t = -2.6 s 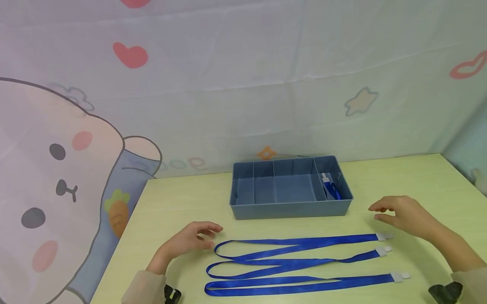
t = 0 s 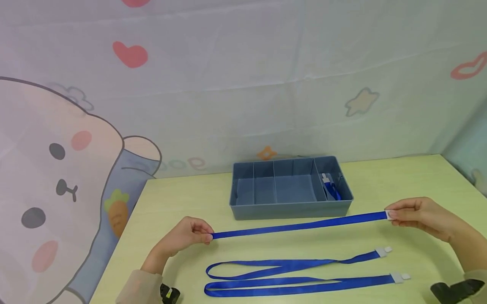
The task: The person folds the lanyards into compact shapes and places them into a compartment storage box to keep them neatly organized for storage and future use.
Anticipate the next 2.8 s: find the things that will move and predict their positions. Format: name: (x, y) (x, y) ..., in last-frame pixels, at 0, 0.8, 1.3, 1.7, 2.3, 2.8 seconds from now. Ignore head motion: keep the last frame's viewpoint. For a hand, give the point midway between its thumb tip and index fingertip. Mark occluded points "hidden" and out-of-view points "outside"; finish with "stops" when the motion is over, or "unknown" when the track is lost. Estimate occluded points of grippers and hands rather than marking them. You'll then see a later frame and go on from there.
blue lanyard with white clip: (301, 226) (305, 213) (304, 220) (303, 222) (302, 230) (301, 236)
left hand: (214, 232) (215, 218) (221, 211) (230, 210) (243, 208) (261, 209)
right hand: (379, 208) (388, 190) (384, 187) (373, 188) (357, 189) (335, 192)

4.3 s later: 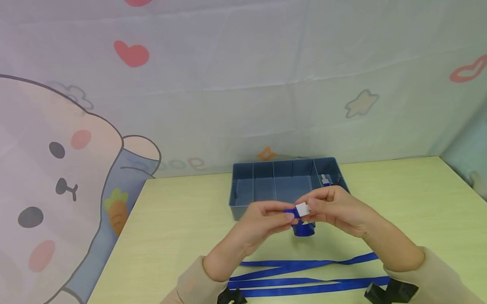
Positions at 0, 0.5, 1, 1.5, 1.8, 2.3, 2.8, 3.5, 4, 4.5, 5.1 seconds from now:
blue lanyard with white clip: (303, 225) (303, 227) (303, 225) (302, 219) (298, 216) (295, 222) (297, 225) (294, 218) (297, 220) (293, 208) (292, 208)
left hand: (289, 208) (291, 211) (285, 205) (280, 201) (272, 198) (259, 199) (254, 204) (249, 206) (250, 208) (247, 204) (250, 208)
right hand: (297, 199) (297, 195) (295, 205) (294, 210) (302, 222) (327, 249) (337, 246) (333, 220) (338, 221) (334, 203) (330, 199)

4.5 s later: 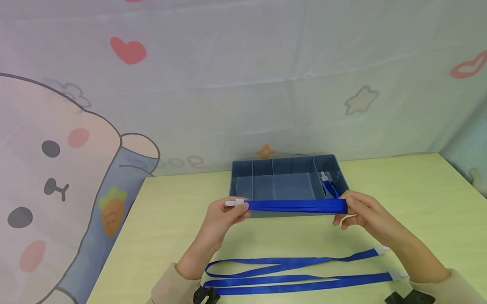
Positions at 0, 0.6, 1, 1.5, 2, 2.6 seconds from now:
blue lanyard with white clip: (293, 205) (291, 206) (293, 208) (294, 208) (299, 215) (298, 208)
left hand: (246, 202) (249, 206) (250, 205) (252, 207) (264, 206) (255, 205)

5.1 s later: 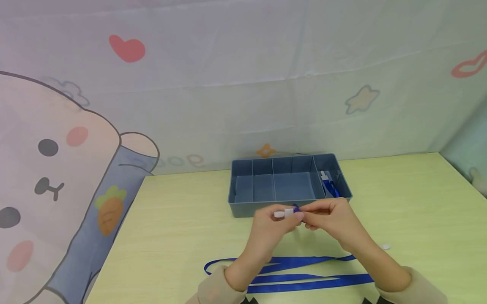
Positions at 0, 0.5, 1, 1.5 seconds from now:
blue lanyard with white clip: (296, 213) (299, 216) (303, 220) (303, 221)
right hand: (294, 209) (300, 211) (298, 216) (302, 218)

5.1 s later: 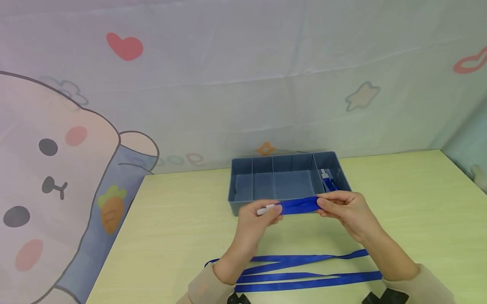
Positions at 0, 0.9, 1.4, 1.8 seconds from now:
left hand: (276, 202) (276, 203) (278, 204) (286, 204)

